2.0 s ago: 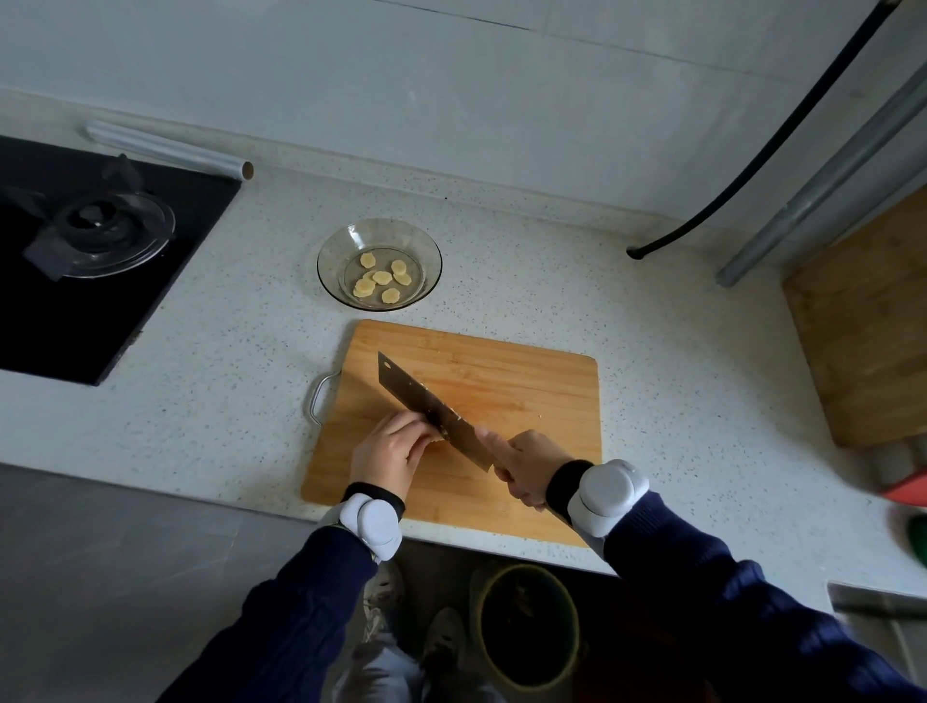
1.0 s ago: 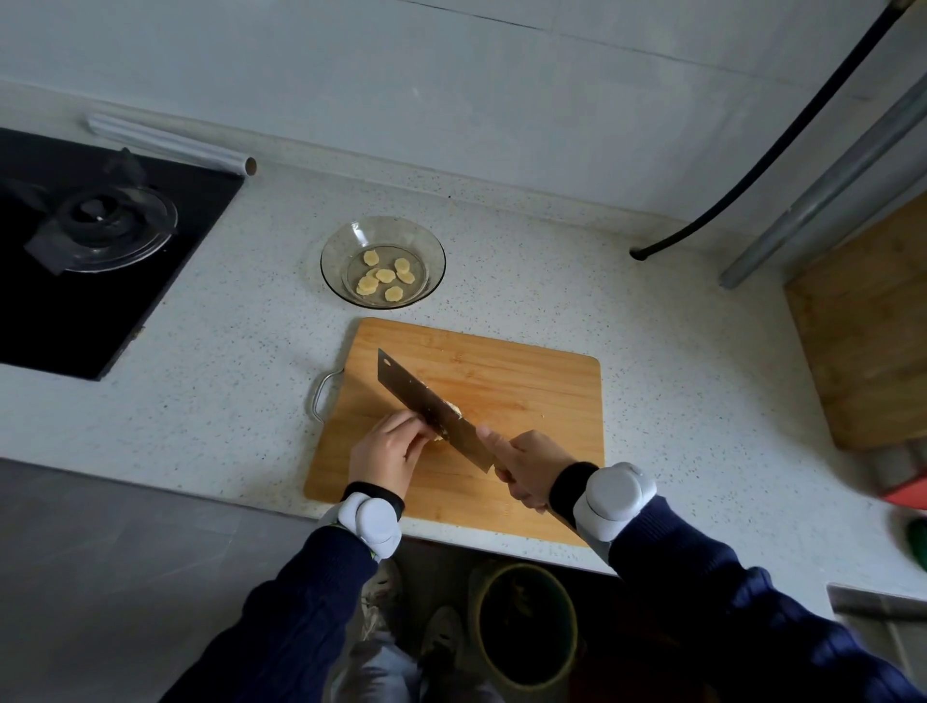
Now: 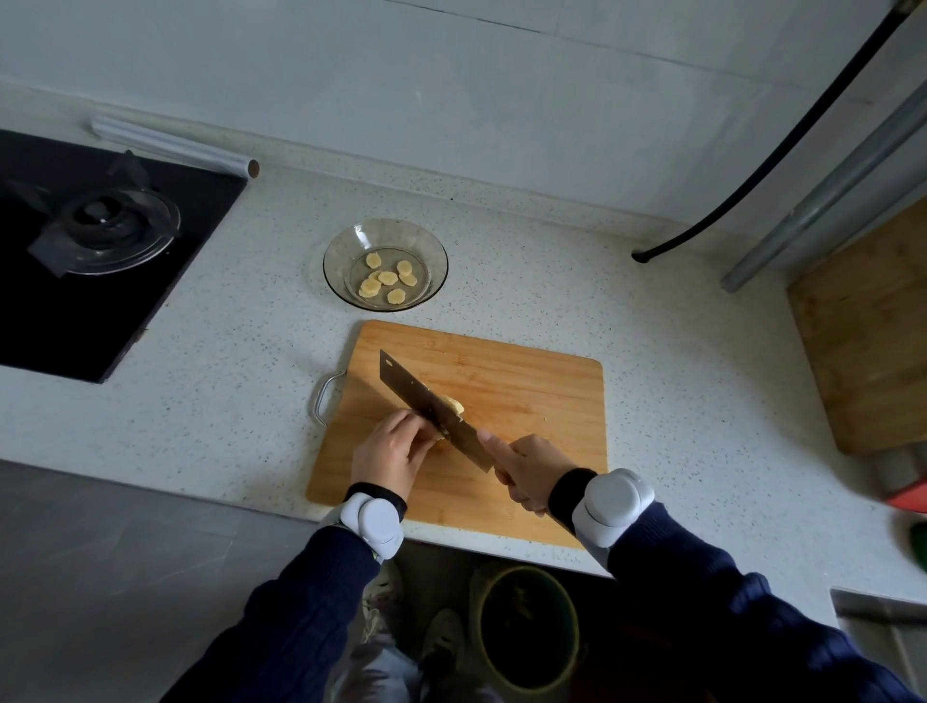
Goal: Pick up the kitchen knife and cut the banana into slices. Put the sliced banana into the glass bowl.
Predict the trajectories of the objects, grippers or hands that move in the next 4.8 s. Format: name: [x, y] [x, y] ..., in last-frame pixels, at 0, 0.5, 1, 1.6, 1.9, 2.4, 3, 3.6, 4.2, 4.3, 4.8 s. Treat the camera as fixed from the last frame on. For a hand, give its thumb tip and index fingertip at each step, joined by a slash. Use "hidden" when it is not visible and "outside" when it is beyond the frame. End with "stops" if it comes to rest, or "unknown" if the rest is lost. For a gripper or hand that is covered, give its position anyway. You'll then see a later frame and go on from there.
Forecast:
cleaver with wooden handle: [439, 412] [441, 384] [443, 332] [403, 240] [406, 232] [403, 244] [397, 249] [388, 257] [402, 255] [405, 254] [419, 235]
freshly cut banana slices: [453, 407] [462, 381] [463, 334] [414, 258] [400, 244] [395, 250] [386, 260] stops
left hand: [434, 442]/[431, 438] [444, 430]/[436, 417] [436, 404]/[440, 398] [371, 248]/[369, 255] [335, 217]/[332, 212] [380, 235]/[380, 230] [379, 265]/[375, 223] [389, 245]/[376, 213] [382, 232]/[360, 210] [370, 224]/[350, 205] [397, 229]/[356, 199]
right hand: [474, 429]/[504, 481] [483, 402]/[509, 457] [482, 357]/[506, 410] [433, 272]/[459, 315] [426, 262]/[451, 285] [418, 265]/[445, 281] [413, 268]/[441, 280] [412, 275]/[438, 285] [436, 279]/[458, 288] [440, 278]/[462, 289] [449, 264]/[473, 285]

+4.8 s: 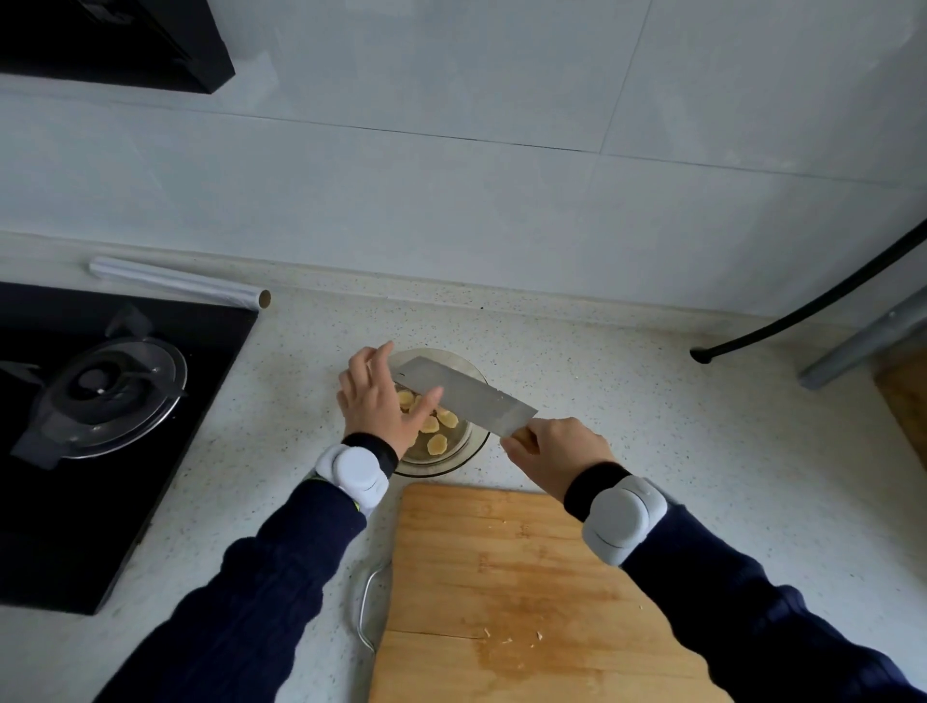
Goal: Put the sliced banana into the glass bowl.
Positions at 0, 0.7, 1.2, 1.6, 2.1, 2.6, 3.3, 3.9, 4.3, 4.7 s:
cleaver with wooden handle: [468, 397] [470, 366] [490, 361] [503, 371] [587, 501] [576, 524] [581, 634] [523, 631] [509, 564] [493, 444]
left hand: [439, 387]/[387, 349] [465, 385]/[407, 349] [404, 387]/[381, 358] [394, 397]/[405, 378] [422, 457]/[417, 426] [432, 510]/[424, 481] [484, 654]/[466, 595] outside/[477, 617] [491, 608]/[451, 530] [480, 466]/[419, 393]
right hand: [507, 432]/[539, 456] [507, 395]/[491, 442] [527, 391]/[511, 437] [538, 401]/[521, 450] [645, 549]/[631, 598] [650, 534]/[676, 576] outside outside [535, 652]/[534, 680] [514, 503]/[511, 532]

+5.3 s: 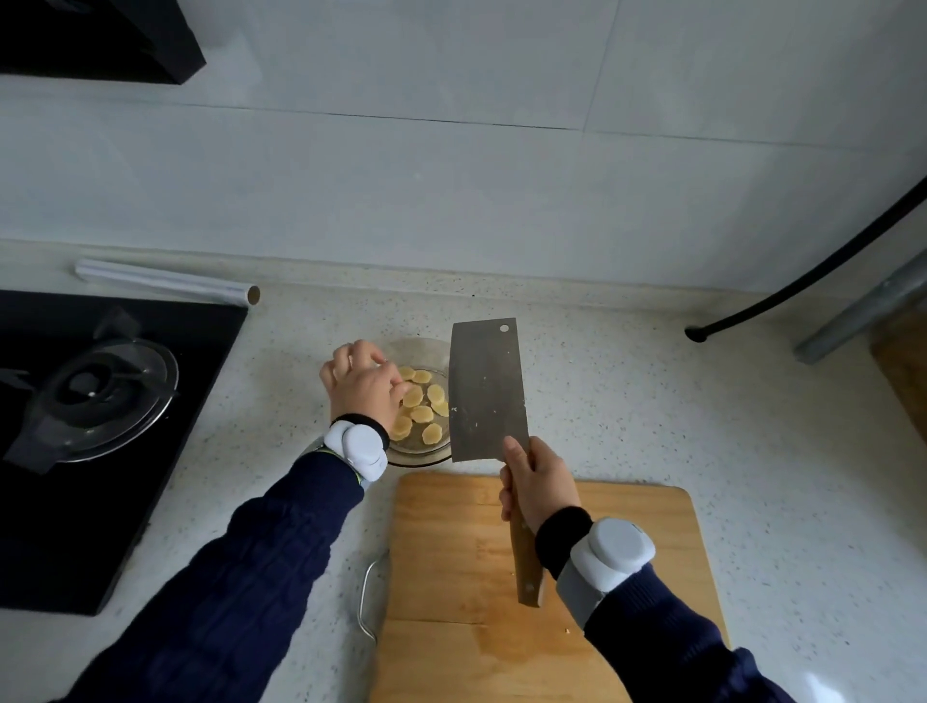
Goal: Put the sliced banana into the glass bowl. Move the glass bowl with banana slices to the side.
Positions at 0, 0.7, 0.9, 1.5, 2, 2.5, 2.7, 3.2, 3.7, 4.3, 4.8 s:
cleaver with wooden handle: [488, 393] [480, 383] [482, 383] [524, 422] [525, 602] [529, 600] stops
glass bowl: [414, 401] [414, 401] [414, 401] [414, 401] [414, 401] [414, 401] [414, 401] [414, 401] [399, 385] [356, 331] [349, 326]
freshly cut banana slices: [414, 388] [414, 388] [414, 388] [414, 388] [414, 388] [414, 388] [414, 388] [414, 388] [391, 371] [351, 321] [345, 318]
left hand: [403, 386]/[392, 394] [447, 388]/[417, 387] [422, 393]/[398, 387] [394, 397]/[395, 406] [397, 408]/[396, 406] [387, 431]/[387, 420] [380, 429]/[377, 414] [318, 399]/[343, 420] [297, 372]/[311, 384] [262, 309]/[285, 324] [277, 308]/[278, 310]
right hand: [504, 436]/[503, 463] [494, 425]/[493, 449] [497, 425]/[496, 450] [579, 475]/[579, 514] outside/[615, 647] [632, 697]/[619, 651] [627, 688]/[614, 650] [491, 423]/[497, 414] [459, 401]/[458, 382] [409, 345]/[411, 330] [397, 341]/[411, 328]

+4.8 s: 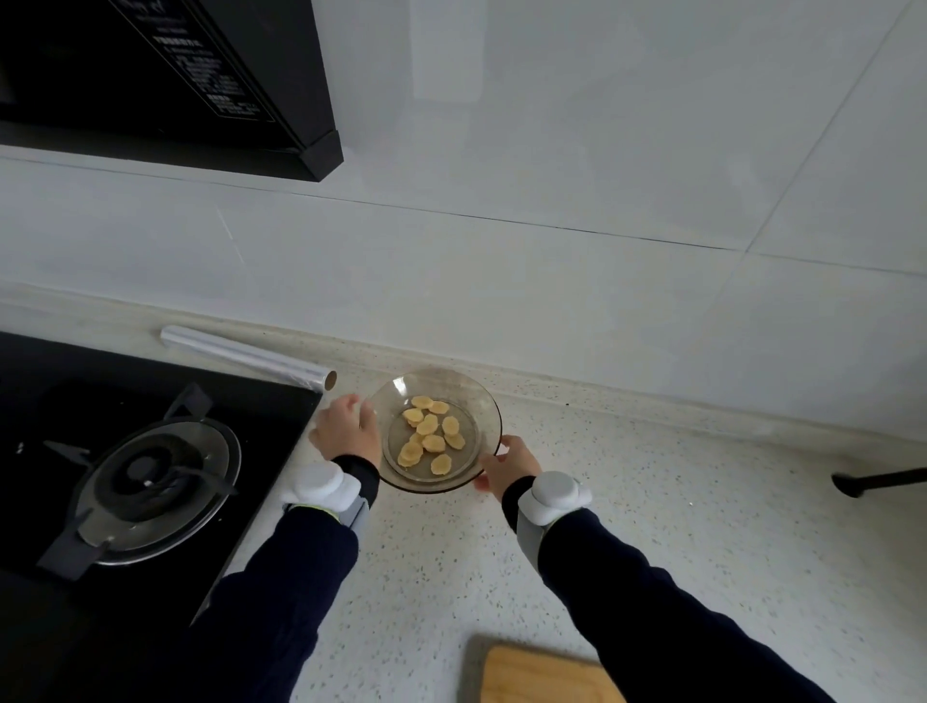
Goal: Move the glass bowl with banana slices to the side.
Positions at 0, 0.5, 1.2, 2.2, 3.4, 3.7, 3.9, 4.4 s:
cleaver with wooden handle: outside outside outside outside [664, 566] [655, 533] [648, 523] [645, 517]
wooden cutting board with metal handle: [550, 680] [550, 680] [550, 680] outside [662, 570] [653, 540] [644, 531] [643, 525]
left hand: [361, 406]/[358, 404] [397, 483]/[410, 454] [390, 548]/[378, 527] outside [514, 483]/[485, 499] [513, 449]/[513, 478] [515, 441]/[512, 472] [533, 442]/[521, 470]
right hand: [486, 456]/[499, 437] [476, 478]/[485, 467] [575, 532]/[570, 513] outside [846, 604]/[834, 619] [829, 572]/[819, 591] [816, 559]/[808, 575] [819, 568]/[817, 577]

